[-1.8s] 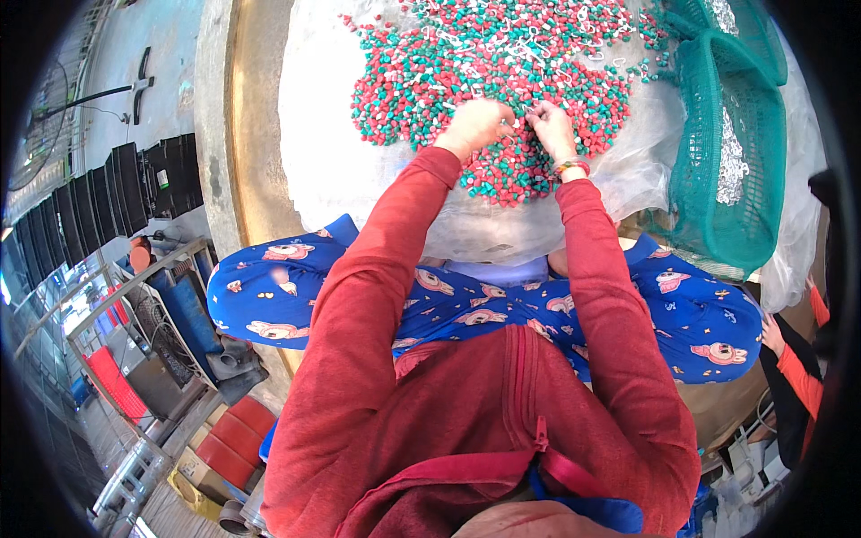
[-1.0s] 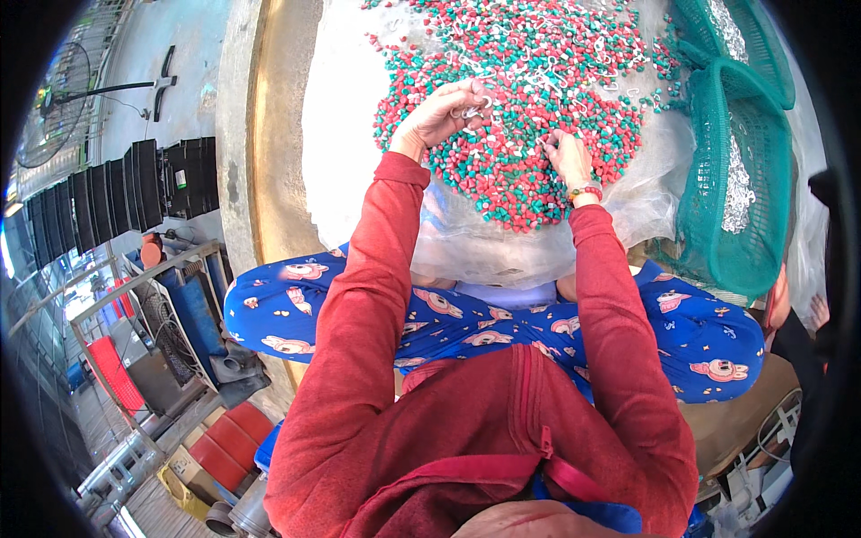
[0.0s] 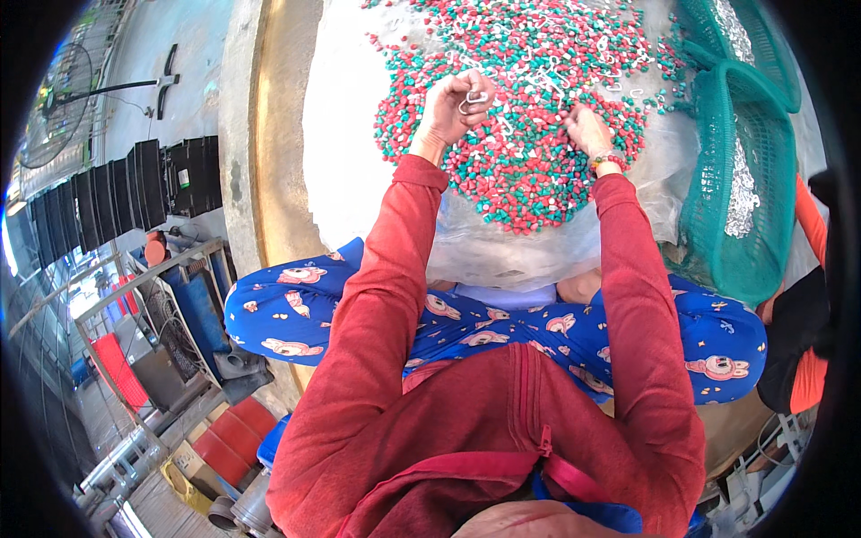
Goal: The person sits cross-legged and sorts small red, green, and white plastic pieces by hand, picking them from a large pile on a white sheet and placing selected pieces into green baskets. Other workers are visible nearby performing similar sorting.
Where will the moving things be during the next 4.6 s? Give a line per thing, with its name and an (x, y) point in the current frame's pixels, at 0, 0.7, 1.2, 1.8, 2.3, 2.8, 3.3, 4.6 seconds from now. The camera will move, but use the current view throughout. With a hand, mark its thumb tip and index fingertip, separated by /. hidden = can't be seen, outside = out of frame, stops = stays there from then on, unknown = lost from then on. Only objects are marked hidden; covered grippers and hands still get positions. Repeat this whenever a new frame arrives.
bunch of white plastic hooks: (474, 101) (488, 100) (498, 100) hidden hidden (532, 107) (498, 88) hidden
bunch of white plastic hooks: hidden hidden hidden (570, 126) (569, 107) (567, 84) (558, 114) hidden
left hand: (467, 81)/(468, 93) (535, 108)/(542, 113) (501, 89)/(516, 73) (510, 123)/(503, 118) (513, 89)/(519, 81) (537, 80)/(540, 92) (491, 66)/(491, 78) (486, 100)/(477, 78)
right hand: (566, 119)/(572, 121) (562, 85)/(572, 84) (548, 104)/(548, 102) (560, 108)/(558, 117) (569, 86)/(560, 82) (569, 75)/(564, 72) (571, 92)/(556, 91) (606, 93)/(623, 62)

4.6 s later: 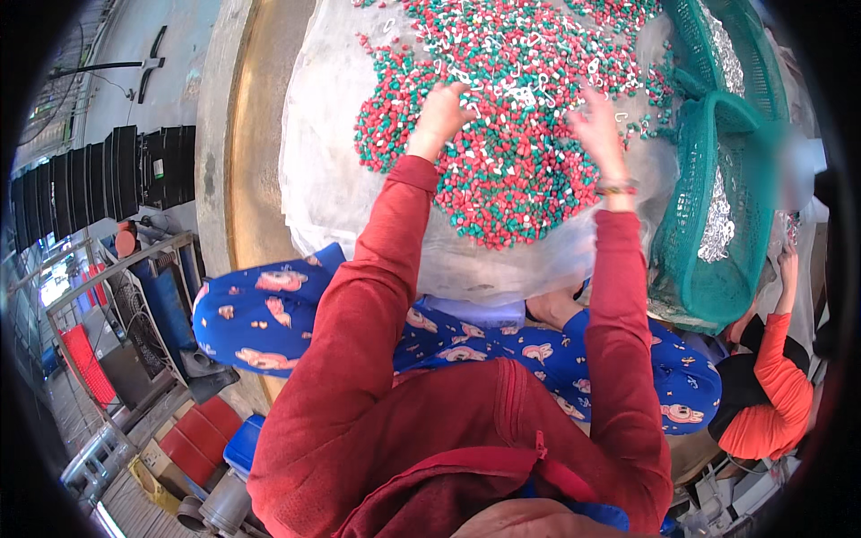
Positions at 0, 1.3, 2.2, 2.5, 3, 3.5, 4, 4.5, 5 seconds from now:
bunch of white plastic hooks: hidden (463, 78) (489, 111) (503, 105) (513, 110) (506, 104) (498, 96) (489, 88) (527, 99)
bunch of white plastic hooks: hidden (527, 130) (568, 157) (587, 170) (570, 161) (577, 121) (526, 119) (545, 137) (562, 137)
left hand: (470, 108)/(464, 85) (469, 51)/(471, 64) (497, 124)/(493, 105) (500, 111)/(492, 105) (512, 113)/(499, 110) (518, 105)/(511, 101) (479, 87)/(466, 84) (492, 92)/(493, 100) (508, 109)/(495, 105)
right hand: (593, 111)/(613, 83) (524, 121)/(518, 127) (583, 129)/(566, 118) (596, 146)/(584, 132) (581, 150)/(577, 141) (579, 101)/(572, 99) (523, 121)/(526, 118) (551, 126)/(543, 122) (570, 132)/(564, 120)

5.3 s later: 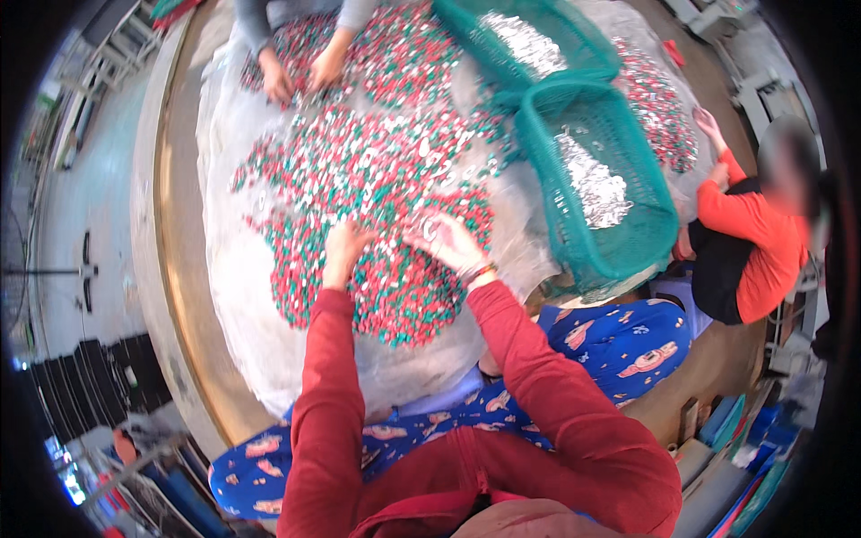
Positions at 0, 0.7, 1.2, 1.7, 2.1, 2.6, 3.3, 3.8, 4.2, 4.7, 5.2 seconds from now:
bunch of white plastic hooks: (400, 213) (450, 203) hidden hidden hidden hidden hidden hidden hidden hidden hidden
bunch of white plastic hooks: (429, 230) (455, 209) hidden hidden hidden hidden hidden hidden hidden hidden hidden
bunch of white plastic hooks: hidden hidden hidden hidden hidden (366, 229) (305, 218) (344, 237) (380, 255) (357, 255) hidden
bunch of white plastic hooks: hidden hidden hidden hidden (443, 224) (482, 164) (447, 179) (441, 202) (437, 220) stops
left hand: (376, 232)/(358, 234) (453, 197)/(448, 178) (375, 208)/(367, 205) (364, 230)/(361, 229) (401, 226)/(397, 219) (373, 231)/(372, 220) (305, 213)/(296, 216) (387, 231)/(382, 225) (383, 261)/(378, 254) (356, 250)/(364, 253) (353, 262)/(358, 273)
right hand: (438, 213)/(420, 211) (462, 193)/(451, 185) (575, 159)/(603, 142) (443, 244)/(434, 224) (450, 226)/(439, 218) (479, 171)/(481, 160) (444, 165)/(436, 164) (375, 212)/(385, 199) (420, 235)/(417, 212) (403, 255)/(409, 252) (423, 208)/(413, 210)

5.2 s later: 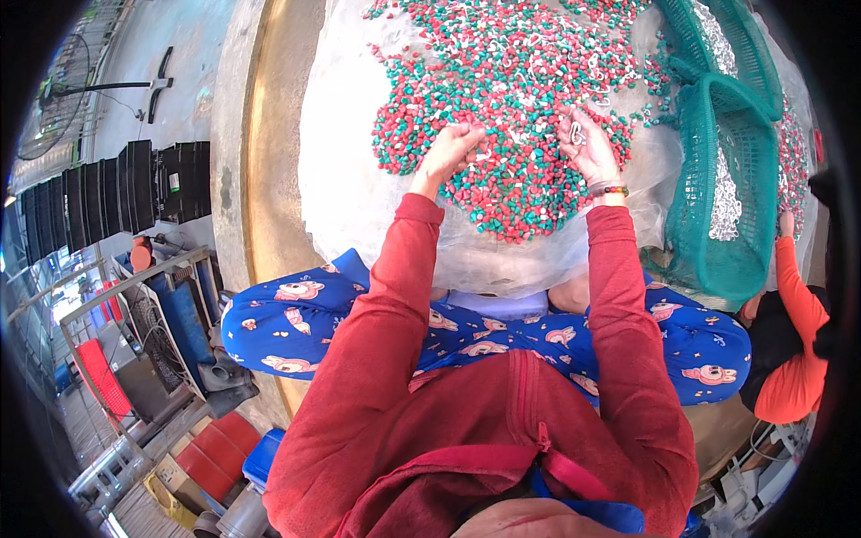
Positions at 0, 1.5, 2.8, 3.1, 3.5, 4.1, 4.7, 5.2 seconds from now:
bunch of white plastic hooks: hidden hidden (456, 78) (502, 63) hidden hidden (519, 109) (519, 109)
bunch of white plastic hooks: (576, 133) (549, 124) (599, 111) (594, 121) hidden hidden (634, 112) (622, 109)
left hand: (479, 130)/(479, 143) (498, 102)/(493, 101) (459, 63)/(464, 71) (507, 54)/(513, 62) (506, 94)/(506, 93) (494, 95)/(484, 99) (515, 104)/(506, 116) (516, 88)/(512, 105)
right hand: (575, 113)/(563, 111) (546, 112)/(535, 106) (604, 116)/(599, 114) (593, 111)/(588, 109) (586, 83)/(609, 78) (548, 123)/(543, 107) (635, 117)/(639, 119) (625, 110)/(622, 113)

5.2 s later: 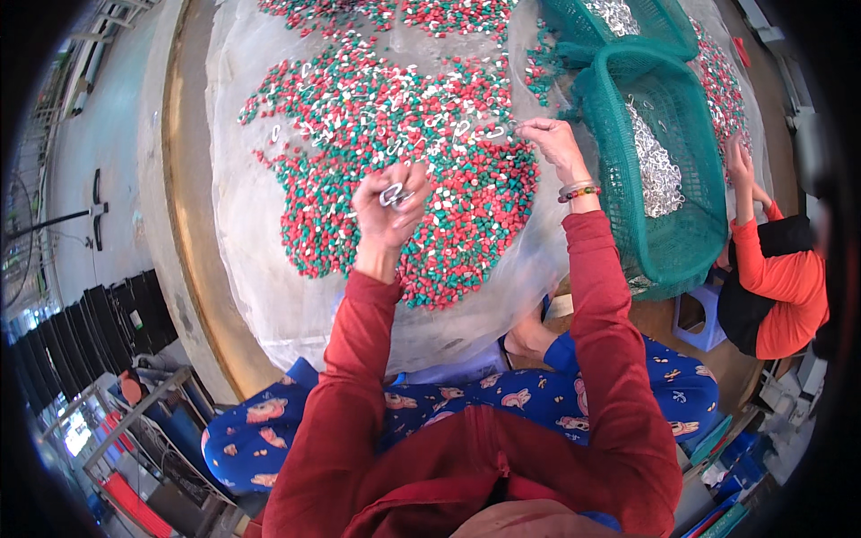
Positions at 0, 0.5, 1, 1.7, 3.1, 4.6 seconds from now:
bunch of white plastic hooks: (393, 196) (481, 192) (702, 117) hidden hidden hidden
bunch of white plastic hooks: (517, 129) (481, 192) (702, 117) hidden hidden hidden
left hand: (382, 177)/(385, 194) (488, 159)/(497, 153) (440, 145)/(445, 132) (468, 92)/(472, 78) (547, 76)/(526, 59) (533, 33)/(532, 6)
right hand: (520, 129)/(519, 132) (501, 171)/(479, 163) (710, 98)/(700, 87) (555, 117)/(556, 101) (547, 153)/(540, 129) (541, 188)/(551, 206)

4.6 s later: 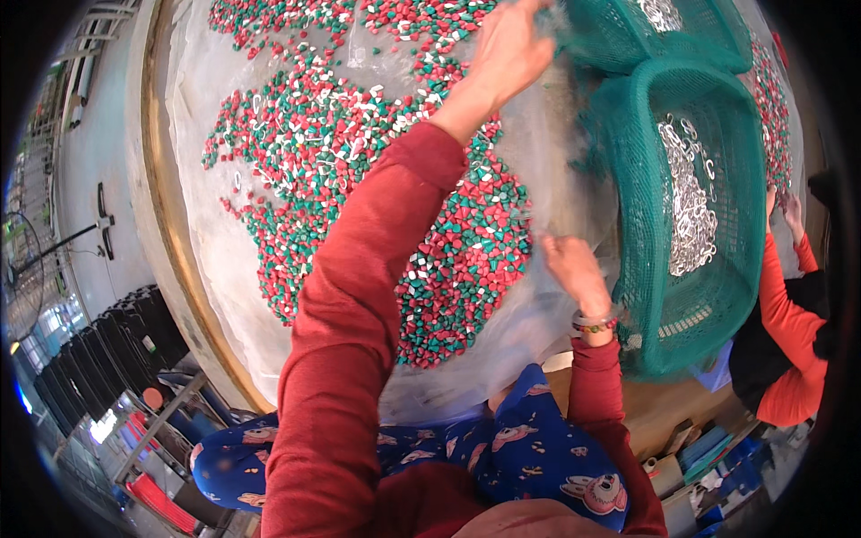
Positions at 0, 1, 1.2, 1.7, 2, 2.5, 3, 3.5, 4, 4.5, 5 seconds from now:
bunch of white plastic hooks: hidden hidden hidden hidden (399, 218) (420, 200) (320, 232) (320, 238) (320, 243) (319, 248) hidden
left hand: (539, 36)/outside (481, 149)/(487, 136) (425, 175)/(426, 165) (448, 179)/(444, 172) (394, 218)/(397, 208) (417, 201)/(412, 191) (315, 218)/(325, 229) (392, 243)/(380, 237) (348, 236)/(349, 248) (293, 237)/(305, 229) (383, 204)/(372, 204)
right hand: (543, 239)/(554, 256) (510, 270)/(499, 246) (507, 167)/(494, 144) (483, 220)/(479, 210) (494, 245)/(490, 232) (529, 240)/(518, 223) (477, 237)/(475, 228) (480, 237)/(475, 230) (420, 213)/(423, 203) (440, 229)/(433, 213) (425, 218)/(435, 215)

